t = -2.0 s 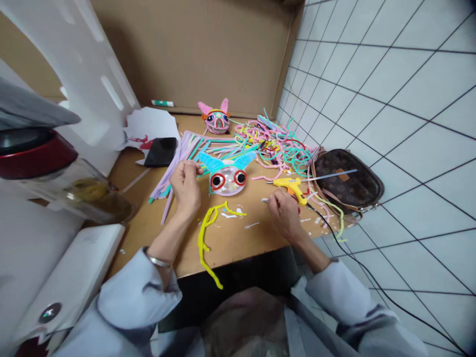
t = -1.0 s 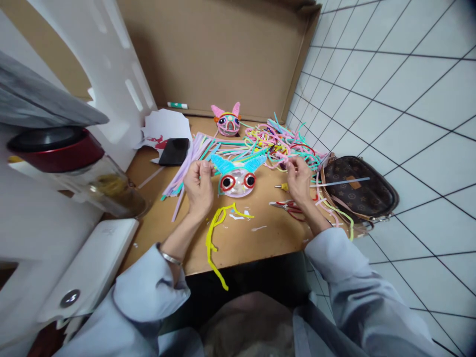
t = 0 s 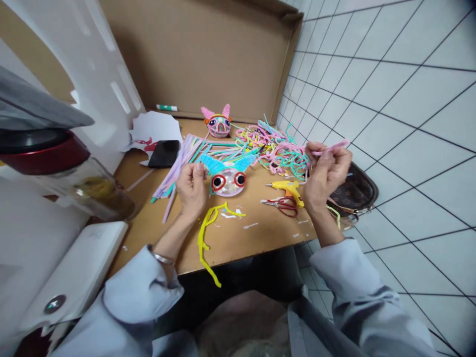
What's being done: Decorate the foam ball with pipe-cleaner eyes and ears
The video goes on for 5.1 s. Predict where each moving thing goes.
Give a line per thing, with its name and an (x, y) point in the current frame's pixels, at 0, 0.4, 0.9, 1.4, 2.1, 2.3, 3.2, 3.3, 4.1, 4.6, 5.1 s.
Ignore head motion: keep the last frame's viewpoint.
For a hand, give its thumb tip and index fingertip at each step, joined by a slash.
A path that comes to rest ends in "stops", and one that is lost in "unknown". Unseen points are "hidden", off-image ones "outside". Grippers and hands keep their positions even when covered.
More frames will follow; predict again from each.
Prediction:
long pink pipe cleaner: (327, 150) (307, 165) (210, 178) (165, 159) (167, 164) (169, 163) (177, 165) (183, 166) (190, 169) (228, 208) (226, 214)
thin pale pink pipe cleaner: (258, 182) (258, 182) (258, 182) (265, 185) (310, 134) (305, 148) stops
yellow pipe cleaner: (211, 215) (211, 215) (211, 215) (211, 215) (211, 215) (211, 215) (244, 258) (272, 257) (274, 172) stops
yellow pipe cleaner: (202, 255) (202, 255) (202, 255) (202, 255) (202, 255) (202, 255) (202, 255) (202, 255) (206, 234) (311, 163) (307, 183)
left hand: (200, 163)/(203, 175) (197, 162)/(198, 169) (215, 180)/(224, 183) (173, 142)/(189, 173) (173, 146)/(184, 169) (174, 147)/(185, 168) (191, 149)/(199, 173) (197, 153)/(204, 176) (202, 158)/(205, 180) (244, 207)/(222, 224) (244, 209)/(223, 222)
right hand: (328, 153)/(323, 151) (314, 170)/(309, 168) (224, 235)/(215, 238) (282, 177)/(275, 171) (318, 140)/(320, 129) (293, 164)/(285, 156) (237, 230)/(229, 232) (259, 220)/(257, 227) (208, 246)/(210, 247) (293, 174)/(286, 180) (267, 201)/(260, 201)

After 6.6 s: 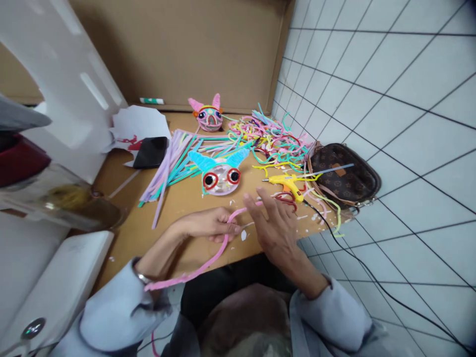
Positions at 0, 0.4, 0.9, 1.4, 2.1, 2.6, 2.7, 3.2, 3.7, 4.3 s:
long pink pipe cleaner: (222, 248) (222, 242) (233, 241) (247, 227) (247, 225) (247, 217) (248, 217) (247, 215) (249, 214) (241, 214)
left hand: (247, 232)/(223, 240) (246, 218)/(240, 223) (246, 210)/(249, 217) (254, 217)/(245, 219) (250, 210)/(242, 213) (247, 209)/(239, 213) (246, 207)/(239, 213) (248, 206)/(245, 213) (246, 201)/(242, 205) (240, 206)/(239, 212)
right hand: (261, 212)/(247, 199) (257, 211)/(249, 214) (255, 210)/(256, 208) (244, 213)/(249, 211) (244, 218)/(247, 216) (246, 214)/(246, 219) (249, 210)/(249, 223) (245, 217)/(255, 226) (250, 215)/(252, 223) (238, 214)/(241, 221)

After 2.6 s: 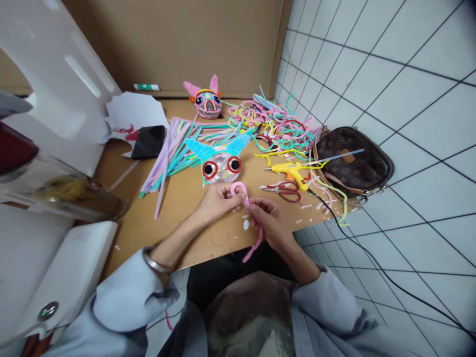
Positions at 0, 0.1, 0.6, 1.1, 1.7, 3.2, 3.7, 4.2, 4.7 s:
long pink pipe cleaner: (248, 206) (250, 206) (249, 204) (251, 204) (243, 203) (199, 173) (201, 173) (203, 170) (203, 169)
left hand: (248, 198)/(241, 203) (248, 196)/(240, 203) (250, 196)/(247, 202) (247, 191)/(243, 195) (241, 196)/(240, 202) (204, 174)/(198, 177) (204, 172)/(201, 174) (204, 171)/(208, 173) (206, 172)/(209, 167)
right hand: (247, 203)/(248, 208) (250, 200)/(251, 213) (247, 207)/(257, 216) (251, 205)/(254, 212) (239, 204)/(242, 211) (215, 166)/(207, 164) (216, 165)/(208, 161) stops

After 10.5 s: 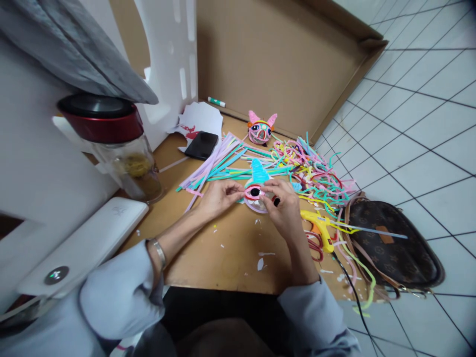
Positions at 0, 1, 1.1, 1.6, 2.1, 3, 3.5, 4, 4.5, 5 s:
long pink pipe cleaner: (245, 193) (244, 193) (244, 189) (261, 207) (268, 217) (253, 251) (237, 246) (238, 252) (240, 259) (242, 260)
red-handled scissors: (315, 244) (315, 244) (315, 244) (315, 244) (315, 244) (315, 244) (305, 241) (299, 258) (286, 297) (286, 284)
left hand: (246, 195)/(245, 196) (242, 195)/(239, 197) (241, 193)/(237, 193) (263, 211)/(252, 208) (271, 228)/(259, 219) (268, 263)/(258, 250) (270, 241)/(256, 233) (271, 236)/(256, 227) (276, 250)/(262, 239) (277, 259)/(264, 248)
right hand: (262, 195)/(256, 190) (261, 195)/(257, 188) (262, 193)/(259, 187) (260, 215)/(254, 214) (268, 221)/(265, 226) (256, 253)/(262, 263) (309, 249)/(301, 238) unknown

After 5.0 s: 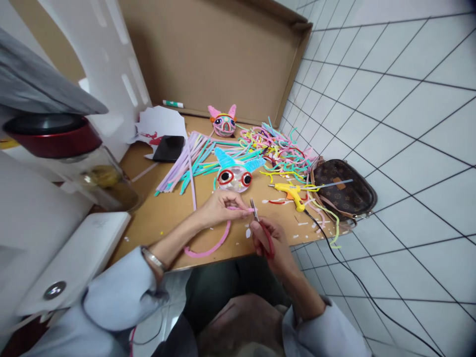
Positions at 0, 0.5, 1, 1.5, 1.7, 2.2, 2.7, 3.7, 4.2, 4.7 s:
long pink pipe cleaner: (228, 227) (228, 220) (225, 233) (209, 197) (214, 203) (216, 196) (231, 183) (215, 180) stops
red-handled scissors: (260, 227) (284, 219) (290, 218) (290, 218) (290, 218) (290, 218) (290, 218) hidden hidden hidden
left hand: (254, 216)/(245, 214) (248, 204)/(252, 201) (249, 219)/(251, 185) (235, 181)/(236, 190) (223, 171)/(232, 187) (235, 186)/(233, 186) (231, 188)/(235, 183) (220, 178)/(218, 189) (219, 178)/(218, 187) (219, 178)/(220, 177)
right hand: (250, 221)/(254, 236) (287, 223)/(284, 225) (239, 209)/(238, 217) (247, 179)/(255, 185) (242, 178)/(251, 182) (246, 172)/(251, 176) (244, 173)/(248, 177) (231, 175)/(224, 171) (230, 174)/(224, 171) (228, 173)/(224, 171)

